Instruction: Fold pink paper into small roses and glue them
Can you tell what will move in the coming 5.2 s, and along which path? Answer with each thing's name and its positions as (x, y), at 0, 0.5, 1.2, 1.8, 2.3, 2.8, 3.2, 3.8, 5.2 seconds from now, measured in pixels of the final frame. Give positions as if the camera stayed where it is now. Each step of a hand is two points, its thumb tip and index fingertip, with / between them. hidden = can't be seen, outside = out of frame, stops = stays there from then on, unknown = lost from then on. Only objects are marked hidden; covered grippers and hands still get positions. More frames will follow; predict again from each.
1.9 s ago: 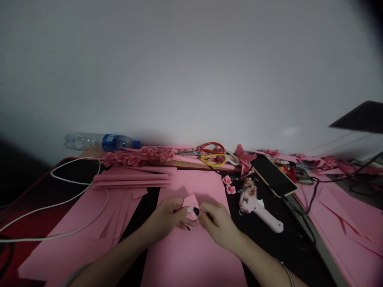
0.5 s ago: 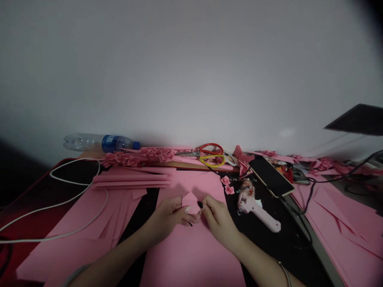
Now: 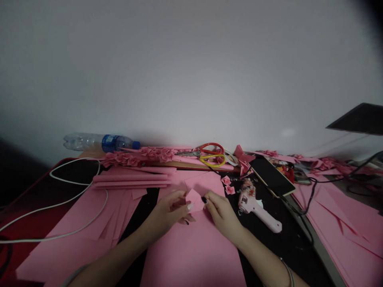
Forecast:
small folded pink paper: (194, 201) (191, 199) (194, 207) (195, 211) (194, 210) (193, 210) (198, 210) (199, 210) (196, 208)
left hand: (194, 205)/(193, 202) (194, 202)/(188, 207) (200, 212)/(190, 212) (199, 216)/(194, 220) (199, 213)/(200, 218) (198, 203)/(199, 214) (197, 204)/(196, 213) (194, 206)/(197, 216) (190, 209)/(198, 207)
right hand: (207, 200)/(209, 211) (204, 204)/(200, 201) (202, 205)/(198, 206) (204, 206)/(203, 212) (200, 209)/(198, 214) (197, 212)/(194, 213) (205, 200)/(208, 189) (198, 206)/(197, 199) (197, 204)/(198, 207)

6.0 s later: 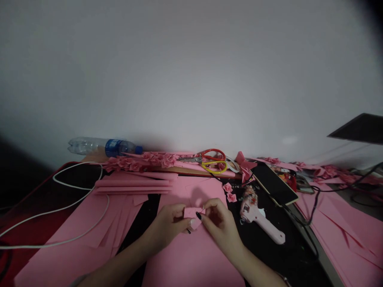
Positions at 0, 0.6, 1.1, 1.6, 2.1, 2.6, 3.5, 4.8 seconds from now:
small folded pink paper: (194, 217) (193, 219) (195, 221) (193, 221) (191, 218) (193, 223) (194, 222) (198, 235)
left hand: (196, 221)/(198, 221) (194, 224)/(194, 230) (201, 229)/(203, 236) (201, 226)/(203, 233) (200, 223)/(199, 232) (201, 229)/(205, 235) (201, 224)/(203, 233) (195, 245)/(205, 253)
right hand: (201, 213)/(204, 212) (199, 218)/(198, 218) (197, 216)/(200, 223) (200, 219)/(196, 223) (204, 225)/(192, 217) (196, 218)/(194, 222) (199, 218)/(193, 222) (195, 230)/(210, 234)

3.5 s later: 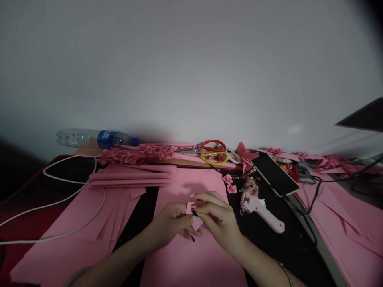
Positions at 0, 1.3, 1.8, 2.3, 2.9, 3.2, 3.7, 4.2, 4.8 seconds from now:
small folded pink paper: (193, 214) (198, 227) (197, 222) (189, 211) (199, 220) (202, 211) (196, 207) (193, 209) (190, 207)
left hand: (201, 217)/(202, 225) (194, 237)/(205, 244) (200, 227)/(205, 237) (192, 218)/(189, 232) (192, 237)/(198, 238) (196, 222)/(197, 227) (195, 206)/(201, 209) (195, 209)/(192, 217) (194, 208)/(193, 215)
right hand: (199, 211)/(193, 214) (194, 222)/(210, 226) (196, 214)/(211, 223) (203, 214)/(207, 222) (195, 228)/(205, 228) (204, 207)/(209, 222) (198, 206)/(203, 218) (198, 207)/(206, 218) (202, 203)/(202, 204)

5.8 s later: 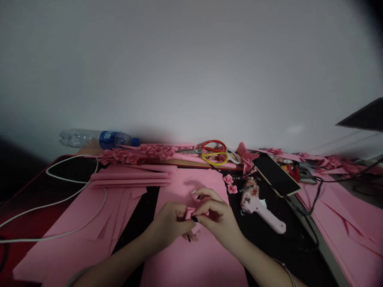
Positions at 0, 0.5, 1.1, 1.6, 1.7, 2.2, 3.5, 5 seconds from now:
small folded pink paper: (192, 217) (194, 217) (193, 213) (199, 224) (199, 224) (198, 222) (196, 207) (195, 208)
left hand: (197, 222)/(199, 227) (199, 220)/(203, 228) (200, 216)/(200, 223) (195, 233)/(207, 235) (196, 233)/(206, 237) (201, 226)/(204, 235) (196, 215)/(194, 223) (193, 209)/(197, 211)
right hand: (196, 215)/(196, 218) (197, 211)/(199, 219) (210, 214)/(193, 215) (195, 222)/(207, 229) (195, 221)/(209, 229) (198, 211)/(210, 223) (201, 206)/(202, 210) (199, 207)/(203, 209)

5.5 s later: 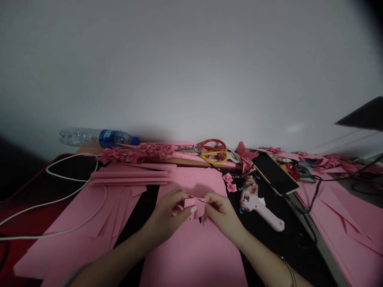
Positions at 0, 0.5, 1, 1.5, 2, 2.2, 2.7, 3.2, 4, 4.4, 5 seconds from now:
left hand: (193, 207)/(192, 209) (192, 206)/(182, 201) (197, 216)/(193, 194) (197, 221)/(196, 189) (197, 217)/(194, 187) (194, 213)/(194, 191) (192, 202)/(194, 215) (194, 208)/(195, 214) (196, 201)/(199, 207) (195, 200)/(199, 207) (191, 194)/(193, 203)
right hand: (199, 202)/(204, 212) (197, 203)/(203, 213) (198, 202)/(206, 213) (196, 205)/(206, 215) (197, 204)/(207, 214) (196, 205)/(207, 215) (198, 207)/(208, 219) (203, 199)/(203, 211) (203, 204)/(197, 200) (203, 204)/(196, 207) (202, 216)/(185, 201)

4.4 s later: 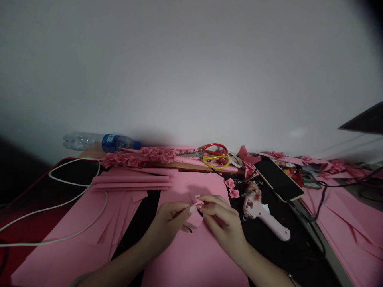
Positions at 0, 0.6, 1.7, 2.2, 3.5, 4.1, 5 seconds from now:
small folded pink paper: (195, 214) (189, 213) (199, 224) (196, 221) (196, 223) (198, 220) (199, 228)
left hand: (196, 206)/(201, 213) (193, 200)/(195, 209) unknown
right hand: (205, 211)/(198, 214) (203, 223)/(187, 207) (201, 212)/(208, 226) (203, 217)/(190, 203) (199, 224)/(190, 219) (206, 212)/(200, 210) (196, 228)/(202, 232)

